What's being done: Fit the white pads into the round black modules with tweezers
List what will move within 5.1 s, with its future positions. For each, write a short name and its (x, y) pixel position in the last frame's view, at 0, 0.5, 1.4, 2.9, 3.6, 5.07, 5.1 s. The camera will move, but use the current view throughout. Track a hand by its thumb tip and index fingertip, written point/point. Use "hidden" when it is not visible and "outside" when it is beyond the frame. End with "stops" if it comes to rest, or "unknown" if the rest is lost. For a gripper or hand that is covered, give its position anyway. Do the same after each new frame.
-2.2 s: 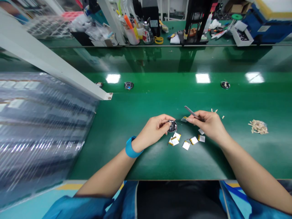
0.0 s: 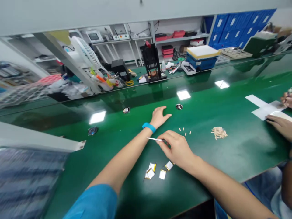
metal tweezers: (156, 139) (165, 132) (164, 139) (160, 144) (157, 153) (158, 152) (161, 149)
round black module: (179, 106) (174, 109) (145, 158) (147, 163) (144, 163) (135, 157) (136, 156)
left hand: (170, 114)/(165, 107) (179, 112)/(176, 107) (156, 164)/(154, 149) (152, 159)/(155, 153) (149, 160)/(154, 155) (142, 150)/(144, 147) (142, 151)/(145, 148)
right hand: (159, 140)/(158, 142) (167, 133)/(162, 131) (153, 147)/(160, 143) (154, 154)/(154, 154) (153, 158)/(151, 159) (153, 159)/(154, 160) (154, 157)/(156, 157)

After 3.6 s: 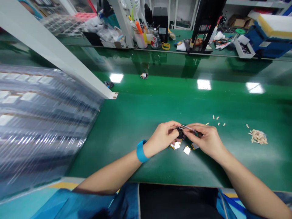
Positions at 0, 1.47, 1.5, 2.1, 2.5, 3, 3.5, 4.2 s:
metal tweezers: (191, 130) (193, 128) (197, 127) (203, 114) (203, 114) (202, 115) (202, 117) (191, 130)
round black module: (180, 133) (174, 124) (174, 124) (178, 130) (178, 131) (177, 131) (178, 133) (181, 137)
white pad with yellow edge: hidden (184, 133) (186, 132) (191, 123) (191, 122) (190, 123) (189, 125) (181, 137)
left hand: (178, 132)/(183, 129) (175, 121)/(176, 119) (175, 121)/(177, 119) (179, 128)/(181, 127) (179, 128)/(181, 127) (178, 129)/(180, 128) (179, 131)/(182, 130) (182, 134)/(185, 133)
right hand: (186, 132)/(182, 132) (188, 133)/(185, 134) (190, 131)/(187, 132) (196, 122)/(195, 124) (196, 122)/(195, 123) (195, 123)/(194, 123) (194, 124)/(192, 125) (185, 135)/(184, 135)

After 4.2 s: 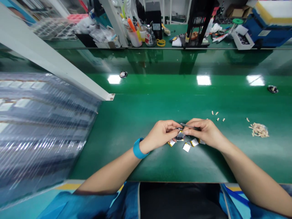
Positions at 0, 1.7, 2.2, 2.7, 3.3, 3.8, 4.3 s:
metal tweezers: (189, 127) hidden hidden (194, 109) hidden hidden hidden
round black module: (180, 134) hidden hidden (150, 84) stops
round black module: (272, 89) (272, 89) (272, 89) (272, 89) (258, 87) (254, 88) (221, 127)
white pad with yellow edge: (181, 134) hidden hidden (150, 84) stops
left hand: (181, 132)/(183, 130) (162, 99)/(158, 87) unknown

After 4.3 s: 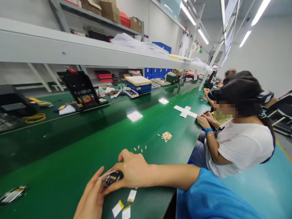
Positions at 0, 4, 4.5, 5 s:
round black module: (113, 178) hidden hidden (112, 168)
right hand: (102, 199)/(109, 172) (118, 149)/(127, 147) (118, 149)/(126, 148) (120, 147)/(127, 147)

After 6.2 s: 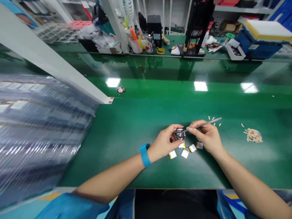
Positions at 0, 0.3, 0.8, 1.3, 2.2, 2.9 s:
metal tweezers: (203, 124) (211, 120) (214, 109) (195, 123) (187, 134) (183, 133)
small beige backing strip: hidden (193, 132) (203, 124) hidden hidden hidden
left hand: (183, 142)/(183, 129) (183, 142)/(183, 129) (185, 141)/(183, 128) (180, 131)/(178, 127) (176, 136)/(180, 131) (179, 134)/(180, 132)
right hand: (188, 129)/(191, 128) (202, 122)/(203, 121) (209, 116)/(203, 114) (187, 129)/(186, 130) (182, 135)/(179, 135) (183, 134)/(180, 136)

